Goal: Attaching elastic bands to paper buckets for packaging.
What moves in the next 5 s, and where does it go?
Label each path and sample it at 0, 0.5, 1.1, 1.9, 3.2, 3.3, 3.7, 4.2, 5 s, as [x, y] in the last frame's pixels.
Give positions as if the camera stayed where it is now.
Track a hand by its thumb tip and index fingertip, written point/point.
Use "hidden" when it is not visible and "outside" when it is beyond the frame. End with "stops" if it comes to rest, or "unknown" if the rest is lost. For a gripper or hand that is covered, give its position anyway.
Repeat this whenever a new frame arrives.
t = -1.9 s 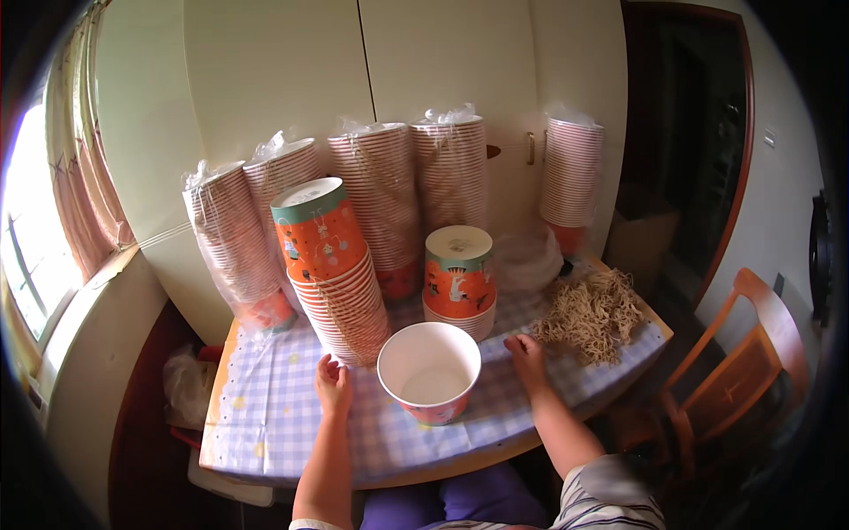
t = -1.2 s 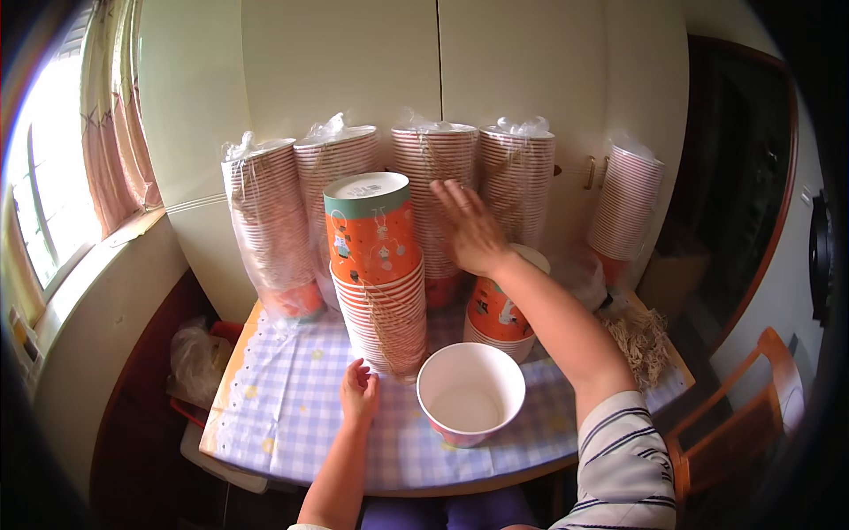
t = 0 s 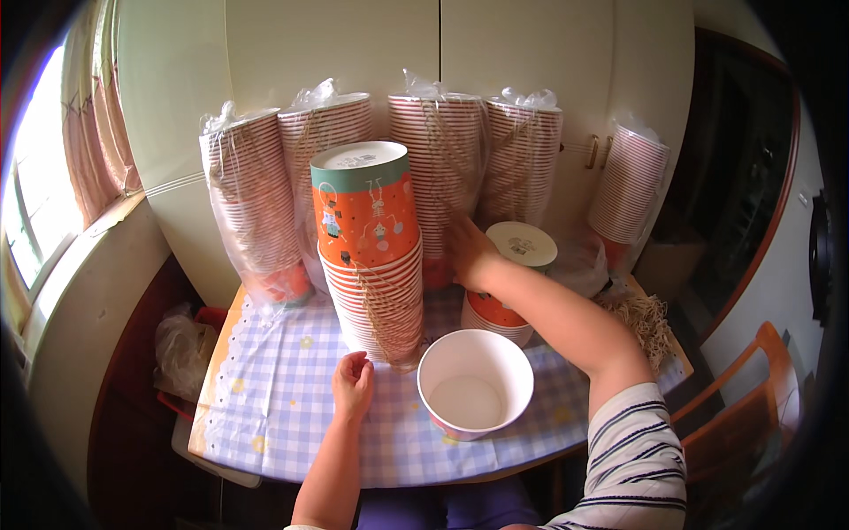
right hand: [453, 278]/[444, 243] [458, 280]/[452, 252] [453, 291]/[449, 267] [447, 261]/[445, 243] [486, 283]/[492, 281] [524, 297]/[531, 299] [580, 363]/[580, 363] [550, 353]/[550, 353] [430, 226]/[410, 253]

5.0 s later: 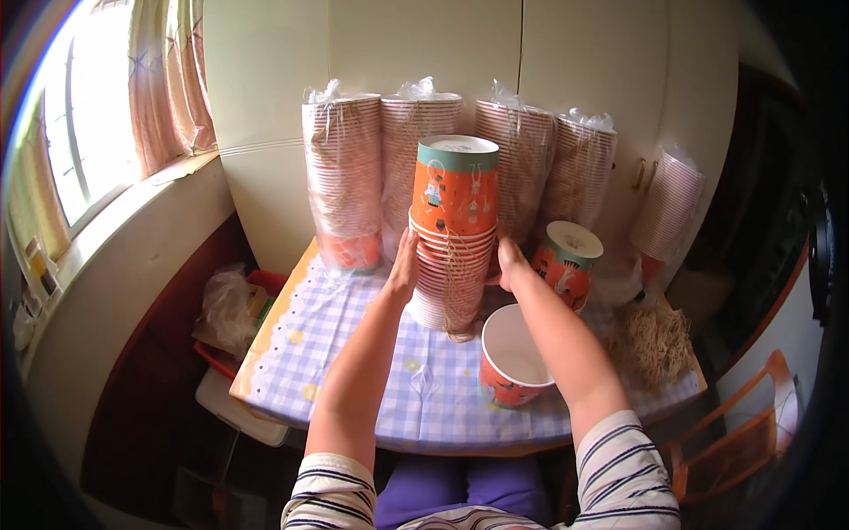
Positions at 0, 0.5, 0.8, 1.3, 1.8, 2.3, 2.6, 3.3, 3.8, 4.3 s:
tall stack of upside-down orange paper buckets: [451, 235] [455, 235] [453, 234] [453, 235] [463, 235] stops
left hand: [416, 229]/[422, 219] [423, 237]/[420, 226] [421, 237]/[420, 224] [416, 239]/[417, 228] [426, 236]/[429, 225] [431, 233]/[438, 219] [428, 232]/[439, 220] [424, 240]/[425, 232] [424, 284]/[415, 278] [425, 266]/[426, 260]
right hand: [501, 215]/[477, 238] [503, 212]/[475, 235] [503, 211]/[474, 232] [507, 213]/[477, 230] [512, 219]/[492, 234] [517, 221]/[498, 233] unknown

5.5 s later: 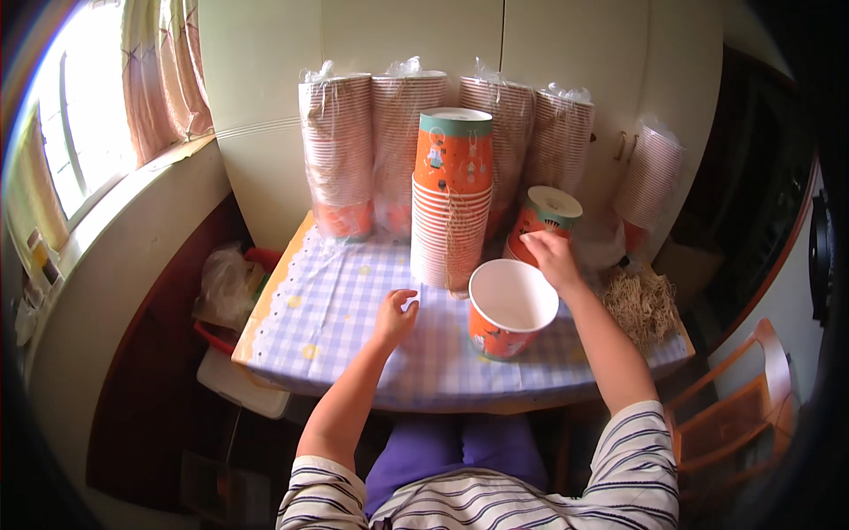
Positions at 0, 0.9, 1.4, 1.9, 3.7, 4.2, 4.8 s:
tan elastic band: hidden hidden hidden hidden [621, 260] [620, 248] [580, 317]
left hand: [419, 302]/[415, 292] [434, 348]/[432, 336] [432, 351]/[431, 337] [473, 505]/[514, 498] [531, 397]/[550, 384] [548, 358]/[554, 341] [570, 346]/[564, 337]
right hand: [529, 235]/[526, 239] [552, 339]/[551, 340] [552, 342]/[553, 344] [560, 347]/[559, 344] [643, 223]/[642, 227] [649, 213]/[646, 215] [597, 300]/[593, 301]

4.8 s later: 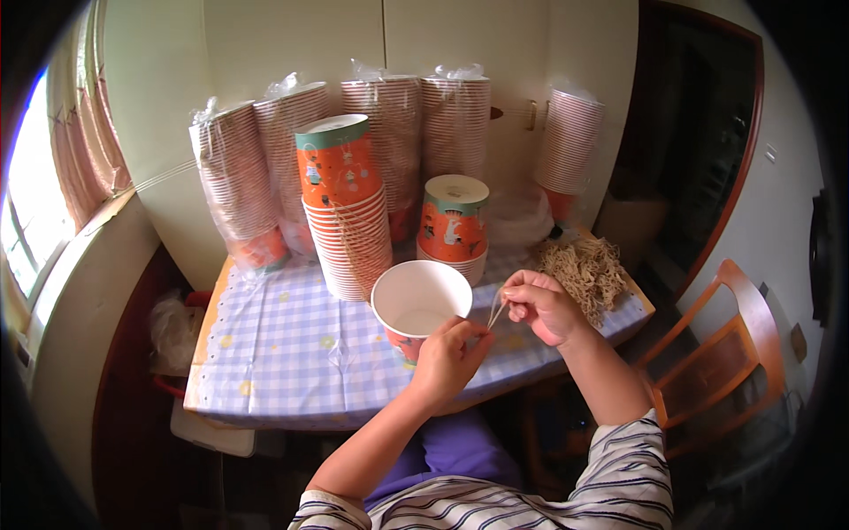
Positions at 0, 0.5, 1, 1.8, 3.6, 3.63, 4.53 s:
tan elastic band: [496, 310] [482, 338] [456, 388] [447, 406] [457, 380] [456, 379] [467, 368]
left hand: [492, 343]/[484, 334] [456, 368]/[454, 382] [457, 393]/[463, 403] [425, 401]/[436, 405] [425, 403]/[424, 399] [424, 403]/[423, 399] [402, 365]/[392, 354]
right hand: [512, 288]/[508, 290] [506, 308]/[512, 307] [448, 418]/[429, 379] [448, 398]/[448, 393] [440, 402]/[439, 396] [439, 402]/[439, 395] [471, 330]/[475, 328]

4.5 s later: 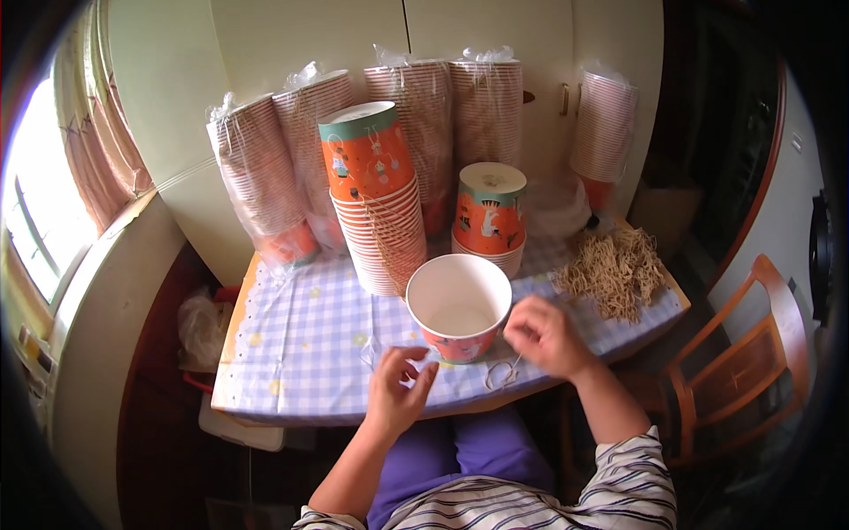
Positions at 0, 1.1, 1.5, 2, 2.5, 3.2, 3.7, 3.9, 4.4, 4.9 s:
single orange paper bucket with white inside: [458, 306] [472, 328] [471, 332] [470, 332] [468, 331] [458, 326] [451, 308] stops
tan elastic band: [503, 371] [500, 292] [515, 309] [512, 311] [510, 311] [441, 348] [456, 344] [440, 354] [433, 357] [435, 358]
left hand: [436, 367]/[425, 356] [409, 335]/[414, 309] [413, 345]/[414, 331] [412, 343]/[413, 331] [410, 339]/[413, 328] [393, 351]/[402, 353] [403, 371]/[409, 373] [427, 375]/[432, 379] [426, 378]/[432, 380] [433, 383]/[426, 373]
right hand: [508, 331]/[513, 329] [485, 302]/[487, 298] [438, 328]/[437, 326] [433, 323]/[432, 326] [430, 323]/[429, 325] [467, 370]/[475, 351] [470, 359]/[469, 354] [445, 381]/[443, 374] [449, 386]/[454, 383] [441, 374]/[444, 372]

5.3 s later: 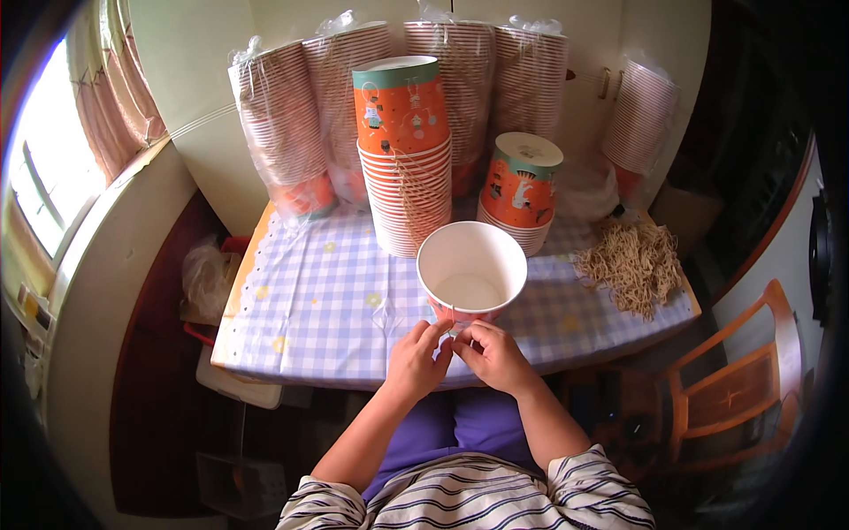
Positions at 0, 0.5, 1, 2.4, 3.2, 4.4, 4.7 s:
left hand: [447, 342]/[450, 321] [441, 334]/[439, 330] [435, 328]/[438, 332] [440, 330]/[438, 327] [439, 331]/[437, 328] [436, 328]/[434, 329] [448, 328]/[442, 312]
right hand: [456, 345]/[460, 343] [455, 331]/[458, 327] [447, 325]/[442, 322] [455, 317]/[449, 317] stops

